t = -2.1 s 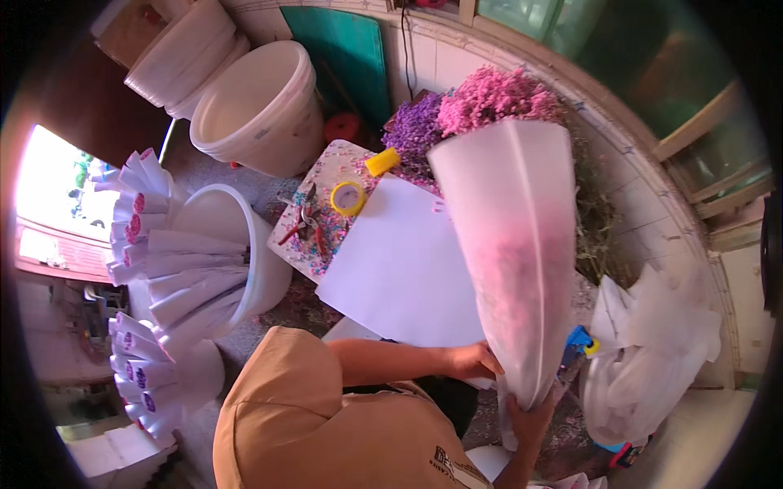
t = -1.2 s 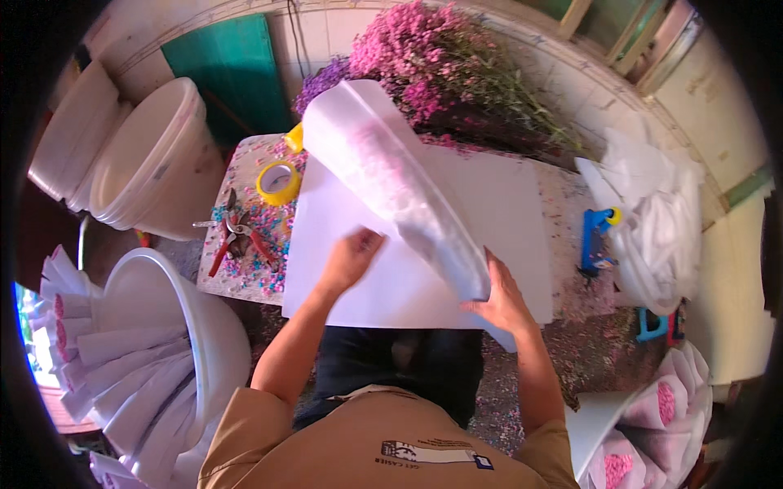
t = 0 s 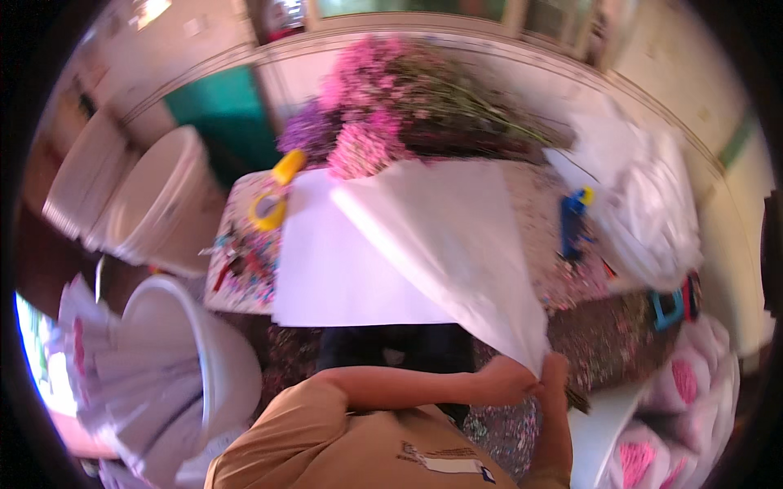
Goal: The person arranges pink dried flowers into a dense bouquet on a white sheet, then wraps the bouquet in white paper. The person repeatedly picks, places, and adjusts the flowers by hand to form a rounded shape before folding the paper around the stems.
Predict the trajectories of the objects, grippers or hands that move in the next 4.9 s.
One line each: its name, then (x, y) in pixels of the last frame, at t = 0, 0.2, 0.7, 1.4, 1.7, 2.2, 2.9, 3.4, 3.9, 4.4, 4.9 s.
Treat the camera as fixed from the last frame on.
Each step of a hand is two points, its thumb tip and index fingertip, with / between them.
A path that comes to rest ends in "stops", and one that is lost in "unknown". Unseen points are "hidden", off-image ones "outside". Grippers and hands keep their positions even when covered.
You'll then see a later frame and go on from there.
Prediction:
bunch of pink dried flowers: (422, 226) (402, 223) (377, 234) (427, 256) (418, 241) (385, 238) (443, 263) (428, 272) (439, 279) (437, 279) (433, 281)
translucent white bouquet sleeve: (453, 257) (451, 263) (458, 274) (690, 358) (747, 188) (636, 104) hidden hidden hidden hidden hidden
small tuft of pale flower buds: hidden hidden hidden hidden hidden hidden hidden hidden (402, 259) (401, 258) (316, 266)
left hand: (525, 386)/(523, 381) (486, 340)/(492, 334) (399, 210)/(387, 195) (397, 214)/(391, 200) (388, 266)/(399, 246) (355, 276)/(362, 274) (429, 307)/(418, 269) (416, 296)/(398, 274) (403, 280)/(398, 272) (402, 273)/(395, 265) (317, 269)/(315, 263)
right hand: (524, 366)/(535, 357) (565, 340)/(569, 332) (539, 270)/(548, 274) (732, 410)/(729, 408) unknown

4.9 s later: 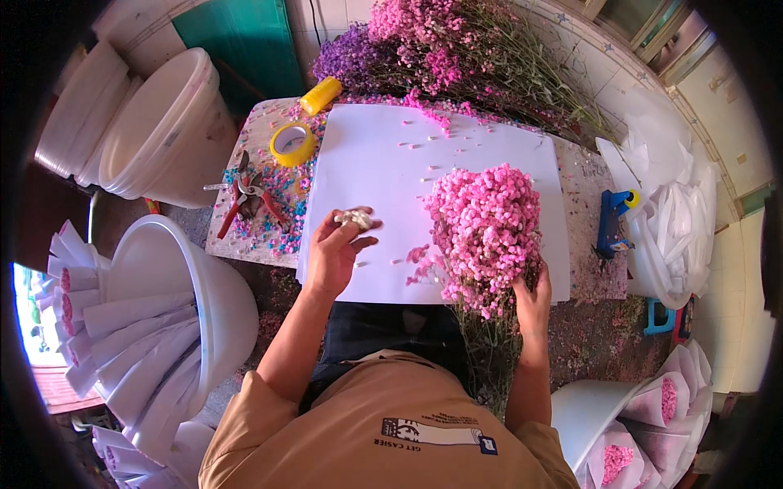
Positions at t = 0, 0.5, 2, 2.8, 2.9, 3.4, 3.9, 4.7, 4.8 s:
bunch of pink dried flowers: (486, 257) (480, 263) (465, 262) (461, 259) (462, 259) (460, 262) (475, 257) (463, 264) (464, 262)
small tuft of pale flower buds: (356, 220) (388, 213) hidden hidden hidden hidden hidden hidden hidden
left hand: (357, 224)/(355, 216) (403, 211)/(402, 209) (434, 293)/(435, 264) (418, 289)/(416, 262) (410, 288)/(407, 262) (387, 283)/(372, 246) (451, 300)/(457, 291) (430, 308)/(431, 297) (414, 306)/(410, 300)
right hand: (514, 268)/(532, 247) (512, 298)/(535, 251) (513, 282)/(527, 240) (490, 285)/(526, 241) (476, 274)/(504, 234) (494, 272)/(499, 262) (500, 271)/(497, 273) (456, 309)/(467, 278) (469, 300)/(492, 258)

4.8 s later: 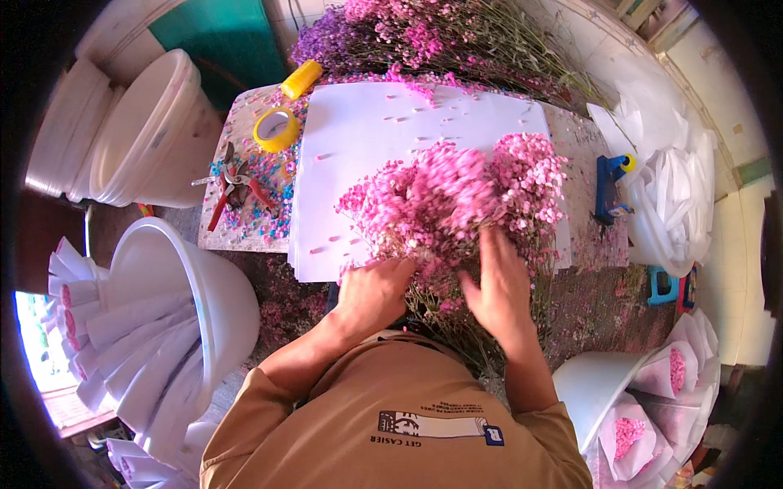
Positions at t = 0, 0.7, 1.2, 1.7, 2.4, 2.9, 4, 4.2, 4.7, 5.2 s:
small tuft of pale flower buds: hidden hidden hidden (389, 324) (413, 300) (363, 282) (296, 271) (320, 250) hidden hidden
left hand: (408, 281)/(404, 275) (388, 301)/(384, 285) (398, 301)/(390, 289) (394, 313)/(390, 311) (409, 305)/(407, 299) (367, 279)/(370, 271) (295, 235)/(292, 240) (358, 206)/(354, 192) (392, 170)/(392, 165) (379, 174)/(376, 167)
right hand: (465, 271)/(485, 226) (420, 299)/(418, 276) (408, 315)/(401, 293) (417, 300)/(430, 265) (420, 296)/(427, 265) (422, 291)/(432, 257) (423, 276)/(428, 244) (416, 283)/(416, 249) (419, 285)/(419, 248) (416, 292)/(411, 259)

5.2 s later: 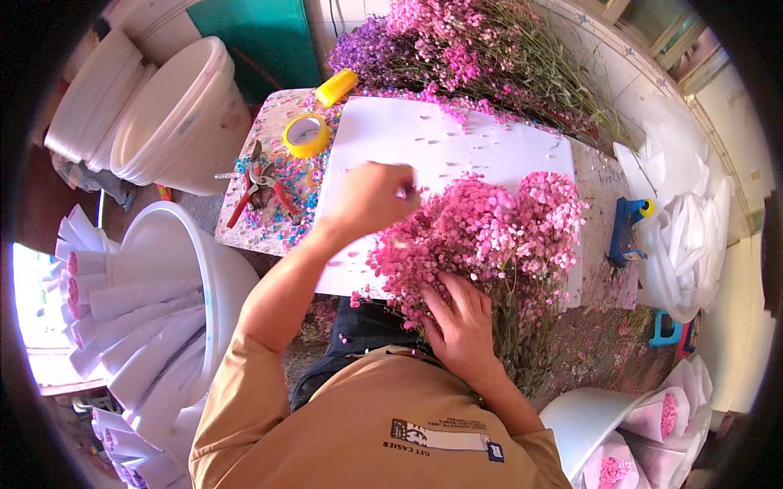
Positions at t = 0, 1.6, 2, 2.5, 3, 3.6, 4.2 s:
left hand: (406, 200)/(403, 192) (385, 266)/(386, 258) (431, 235)/(426, 231) (406, 220)/(401, 223) (419, 228)/(416, 222) (445, 220)/(456, 214) (469, 204)/(469, 192)
right hand: (427, 319)/(427, 288) (445, 304)/(462, 270) (410, 323)/(422, 293) (416, 316)/(431, 276) (419, 318)/(439, 274) (472, 291)/(492, 256) (478, 285)/(492, 257)

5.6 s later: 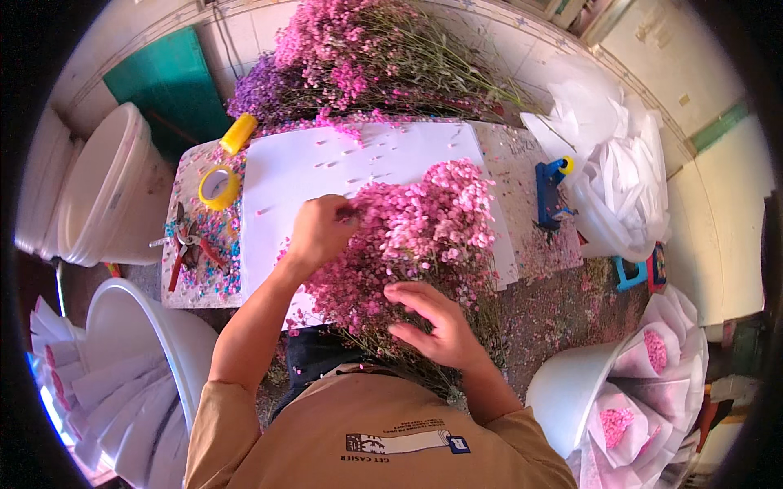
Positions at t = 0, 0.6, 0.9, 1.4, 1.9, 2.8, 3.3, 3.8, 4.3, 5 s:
small tuft of pale flower buds: hidden hidden hidden (417, 197) (467, 332) (450, 320) (457, 326) (463, 332) (458, 320) (356, 353)
left hand: (356, 221)/(348, 213) (420, 303)/(419, 292) (445, 246)/(440, 223) (432, 204)/(429, 223) (471, 327)/(473, 335) (459, 334)/(453, 337) (463, 303)/(460, 300) (462, 325)/(451, 330) (450, 313)/(447, 316) (468, 344)/(461, 341)
right hand: (400, 322)/(396, 292) (452, 244)/(458, 234) (466, 249)/(471, 242) (484, 244)/(493, 235) (483, 284)/(497, 257) (490, 287)/(500, 265) (493, 313)/(503, 295) (488, 312)/(498, 294) (471, 332)/(476, 325) (491, 323)/(494, 320)

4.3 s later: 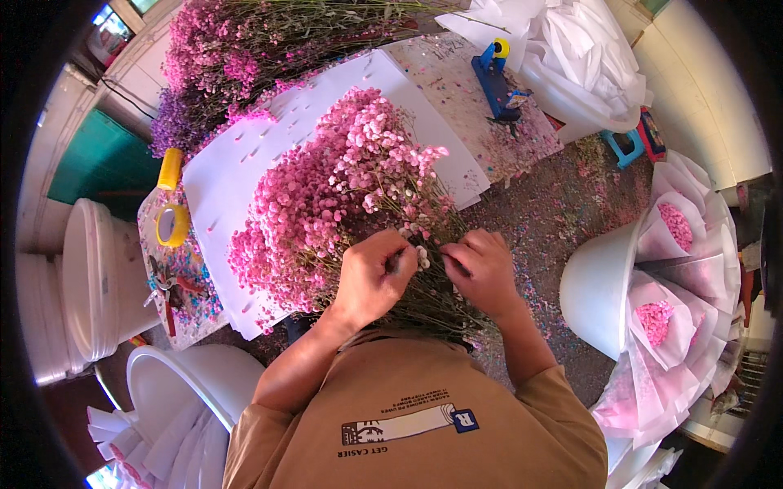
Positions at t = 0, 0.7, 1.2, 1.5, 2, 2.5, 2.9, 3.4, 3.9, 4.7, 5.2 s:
bunch of pink dried flowers: (349, 214) (344, 219) (349, 226) (340, 231) (321, 205) (314, 213) (303, 216) (311, 217) (310, 214) (316, 207) (315, 203)
small tuft of pale flower buds: (418, 256) (332, 327) (289, 361) hidden hidden hidden hidden hidden hidden hidden hidden
left hand: (406, 251)/(405, 256) (443, 278)/(435, 276) (299, 367)/(293, 347) (335, 314)/(339, 293) (336, 285)/(336, 269) (342, 301)/(333, 268) (340, 283)/(343, 249) (326, 308)/(314, 284) (318, 295)/(309, 279) (334, 244)/(343, 219) (317, 239)/(313, 214)
right hand: (447, 262)/(448, 253) (469, 244)/(471, 240) (457, 182)/(455, 166) (407, 229)/(388, 181) (395, 243)/(392, 181) (412, 199)/(406, 172) (375, 217)/(370, 152) (382, 184)/(398, 134) (378, 233)/(375, 219) (378, 251)/(375, 232) (361, 273)/(360, 263)

